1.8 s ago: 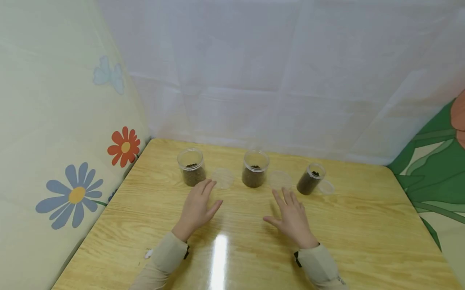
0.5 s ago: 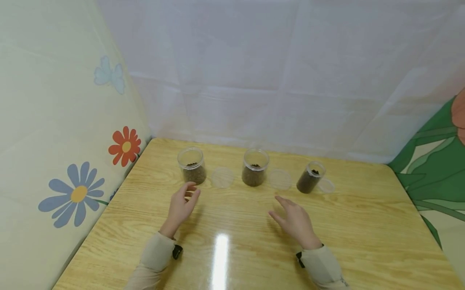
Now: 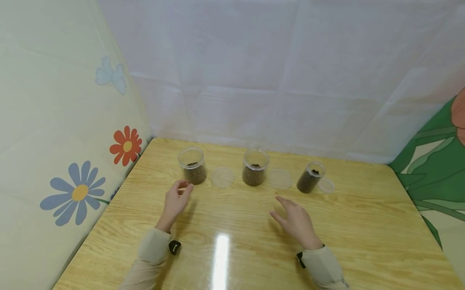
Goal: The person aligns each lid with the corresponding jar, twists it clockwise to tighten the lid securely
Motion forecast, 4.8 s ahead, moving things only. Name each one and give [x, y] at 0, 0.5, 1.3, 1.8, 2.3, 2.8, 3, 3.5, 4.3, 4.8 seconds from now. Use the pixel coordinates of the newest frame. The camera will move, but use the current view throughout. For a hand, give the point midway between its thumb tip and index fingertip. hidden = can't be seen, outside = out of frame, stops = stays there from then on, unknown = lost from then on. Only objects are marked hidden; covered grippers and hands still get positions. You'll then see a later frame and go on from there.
left hand: [190, 184] [186, 180] [186, 176] [189, 173] [190, 171] stops

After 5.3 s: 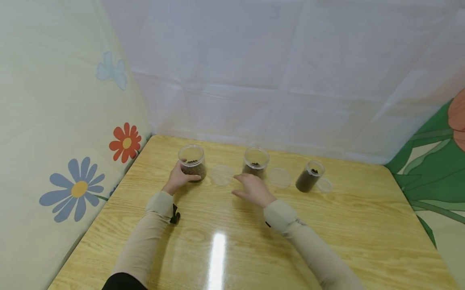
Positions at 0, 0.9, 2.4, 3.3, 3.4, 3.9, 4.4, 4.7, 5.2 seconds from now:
wide clear jar of dark beans: [193, 163] [193, 163] [193, 163] [193, 163] [193, 163] [193, 164] [193, 168] [194, 171] [196, 175]
clear round plastic lid: [222, 175] [222, 175] [220, 175] [222, 175] [222, 176] [221, 177] [222, 180] [223, 183] [227, 187]
right hand: [235, 186] [225, 178] [215, 175] [216, 175] [216, 174] [215, 176] [216, 180] [217, 183] [222, 189]

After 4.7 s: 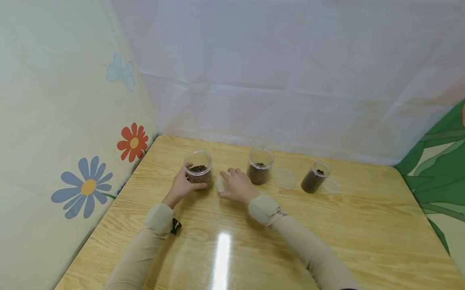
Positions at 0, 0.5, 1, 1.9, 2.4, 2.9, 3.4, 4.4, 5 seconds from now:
wide clear jar of dark beans: [198, 171] [201, 175] [205, 179] [215, 185] [220, 187] [223, 189] [229, 190] [240, 196] [242, 200]
clear round plastic lid: [227, 183] [231, 187] [236, 192] [250, 197] [258, 199] [264, 201] [272, 203] [280, 208] [282, 209]
left hand: [200, 174] [202, 180] [206, 185] [215, 192] [221, 193] [224, 195] [230, 197] [240, 201] [242, 204]
right hand: [221, 183] [226, 189] [231, 192] [246, 198] [253, 200] [260, 201] [269, 203] [278, 207] [280, 208]

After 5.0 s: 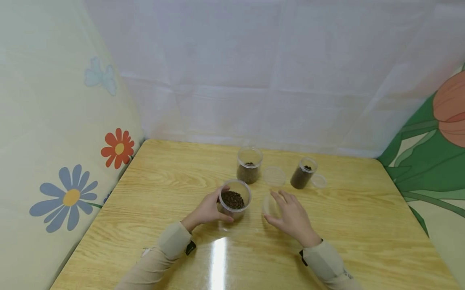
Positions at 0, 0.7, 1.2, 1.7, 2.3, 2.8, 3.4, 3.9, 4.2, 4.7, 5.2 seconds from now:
wide clear jar of dark beans: [233, 200] [234, 202] [235, 203] [236, 202] [237, 202] [239, 202] [241, 202] [242, 202] stops
clear round plastic lid: [273, 206] [274, 208] [275, 208] [275, 207] [280, 201] [278, 196] [272, 194] [265, 194] [262, 195] [256, 197] [256, 197]
right hand: [271, 206] [271, 207] [272, 208] [274, 207] [277, 199] [273, 194] [267, 194] [259, 194] [255, 194] [251, 195] [251, 196]

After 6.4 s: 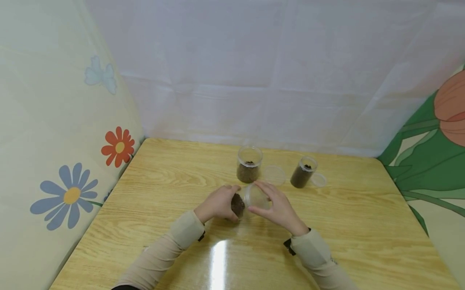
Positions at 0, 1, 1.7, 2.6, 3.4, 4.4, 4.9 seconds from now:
right hand: [253, 196] [258, 196] [258, 202] stops

